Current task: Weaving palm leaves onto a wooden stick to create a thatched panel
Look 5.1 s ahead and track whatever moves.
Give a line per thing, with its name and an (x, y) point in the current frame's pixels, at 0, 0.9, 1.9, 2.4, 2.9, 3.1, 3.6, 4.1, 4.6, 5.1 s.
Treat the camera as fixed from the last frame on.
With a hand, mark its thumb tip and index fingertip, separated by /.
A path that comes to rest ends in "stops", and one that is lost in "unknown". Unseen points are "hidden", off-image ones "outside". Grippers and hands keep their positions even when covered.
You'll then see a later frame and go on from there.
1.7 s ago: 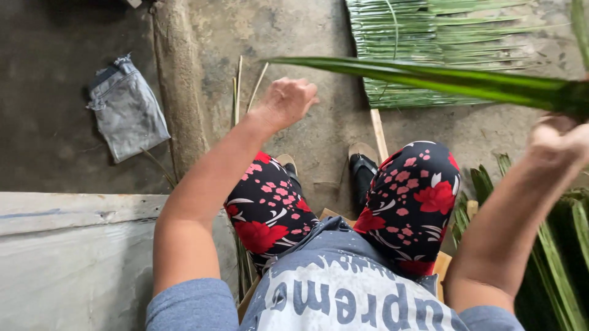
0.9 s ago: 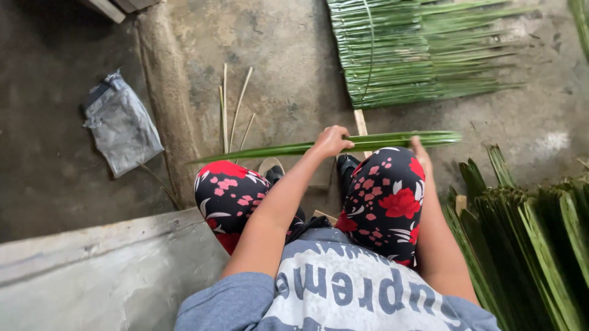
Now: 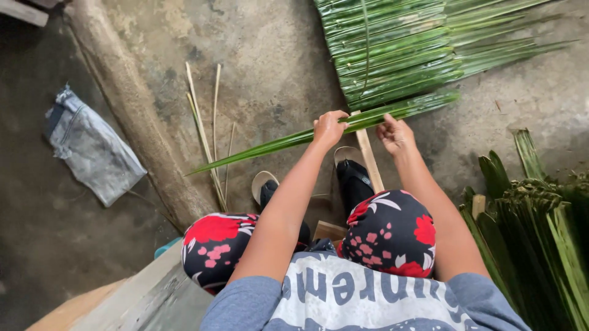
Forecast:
long green palm leaf: (345, 125) (355, 122) (357, 123) (360, 120) (377, 121) (383, 121) (410, 118) (407, 119) (400, 136) (397, 131)
left hand: (346, 125)/(349, 116) (344, 124)/(345, 116) (345, 127)/(342, 118) (364, 121)/(347, 116) (365, 124)/(348, 109) (364, 127)/(347, 113) (360, 130)/(346, 117) (361, 130)/(346, 116) (350, 138)/(347, 135) (345, 126)/(346, 127)
right hand: (385, 113)/(393, 118) (366, 113)/(372, 118) (368, 114)/(372, 118) (369, 115)/(374, 119) (374, 119)/(378, 128) (371, 124)/(358, 136) (450, 110)/(442, 120) (424, 106)/(423, 118) (416, 133)/(417, 142) (415, 127)/(417, 138)

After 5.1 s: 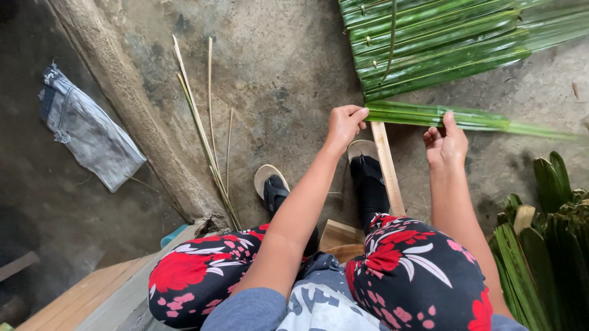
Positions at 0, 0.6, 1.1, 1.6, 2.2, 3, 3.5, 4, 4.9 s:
long green palm leaf: (428, 116) (432, 95) (434, 91) (431, 94) (429, 92) stops
thin green stitching strip: (393, 32) (393, 32) (393, 32) (393, 32) (393, 32) (393, 32) (381, 32) (369, 31) (387, 118)
left hand: (367, 110)/(367, 110) (368, 106)/(368, 107) (369, 105)/(367, 102) (379, 95)/(373, 95) (380, 92)/(353, 108) (348, 68)/(341, 50) unknown
right hand: (449, 112)/(450, 124) (454, 84)/(456, 99) (456, 81)/(456, 95) (451, 81)/(453, 92) (438, 75)/(444, 101) (393, 79)/(394, 89) (393, 78)/(395, 86) (394, 80)/(396, 90) (387, 80)/(386, 89)

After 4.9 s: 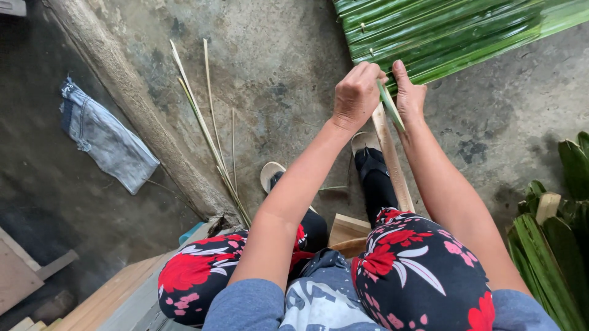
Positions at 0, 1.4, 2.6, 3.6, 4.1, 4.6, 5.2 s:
long green palm leaf: (442, 68) (447, 54) stops
thin green stitching strip: (390, 104) (413, 99) stops
left hand: (374, 76)/(379, 81) (278, 241)/(283, 214) (261, 283)/(258, 267) (258, 287)/(257, 270) (246, 273)/(240, 254) (240, 251)/(234, 233) (230, 237)/(224, 224)
right hand: (396, 61)/(395, 71) (459, 208)/(454, 201) outside outside outside outside outside

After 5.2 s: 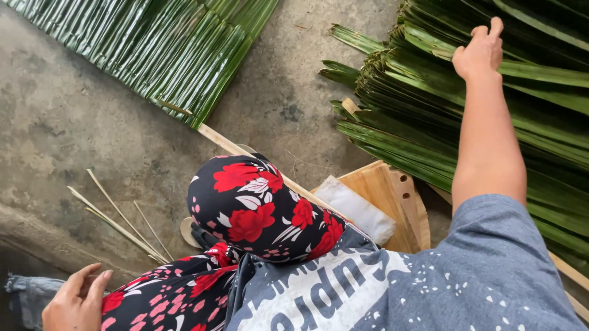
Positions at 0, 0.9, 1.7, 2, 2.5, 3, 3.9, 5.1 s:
pale green palm leaf: (548, 26) (548, 26) (546, 27) (544, 56) (478, 88) (470, 91) hidden hidden
dark green palm leaf with tan rib: hidden hidden hidden hidden hidden hidden (450, 179) (471, 171)
left hand: (105, 272)/(97, 265) (107, 270)/(99, 266) (110, 270)/(103, 264) (104, 266)/(96, 260) (101, 280)/(93, 270) (105, 293)/(98, 285) (103, 299)/(97, 290) (103, 300)/(97, 292)
right hand: (461, 47)/(473, 36) (483, 35)/(502, 2) (478, 48)/(499, 7) (455, 43)/(456, 38) (360, 110)/(361, 86) (411, 108)/(423, 82) (391, 163)/(399, 139) (422, 134)/(419, 129)

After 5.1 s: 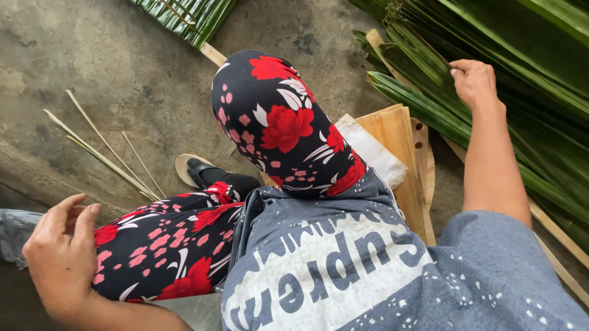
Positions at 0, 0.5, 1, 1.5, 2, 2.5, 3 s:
dark green palm leaf with tan rib: (502, 112) (510, 103) (517, 112) (514, 127) stops
right hand: (454, 69)/(450, 65) (448, 70)/(438, 68) (429, 74)/(444, 70) (430, 90)/(439, 75) (413, 93)/(427, 74) (436, 75)/(433, 68) (441, 72)/(452, 70)

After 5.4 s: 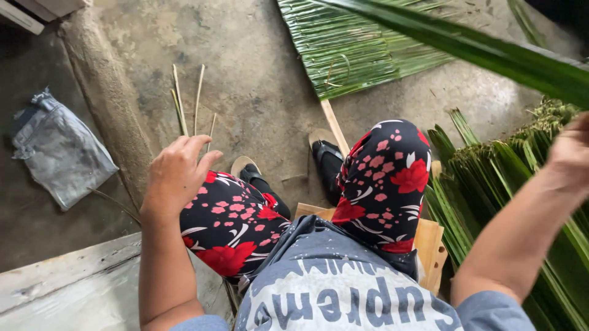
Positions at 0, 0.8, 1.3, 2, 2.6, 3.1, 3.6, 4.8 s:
dark green palm leaf with tan rib: hidden (336, 129) (319, 118) (314, 112) (321, 104) stops
left hand: (220, 152)/(210, 140) (211, 154)/(205, 144) (220, 138)/(214, 131) (224, 136)/(220, 126) stops

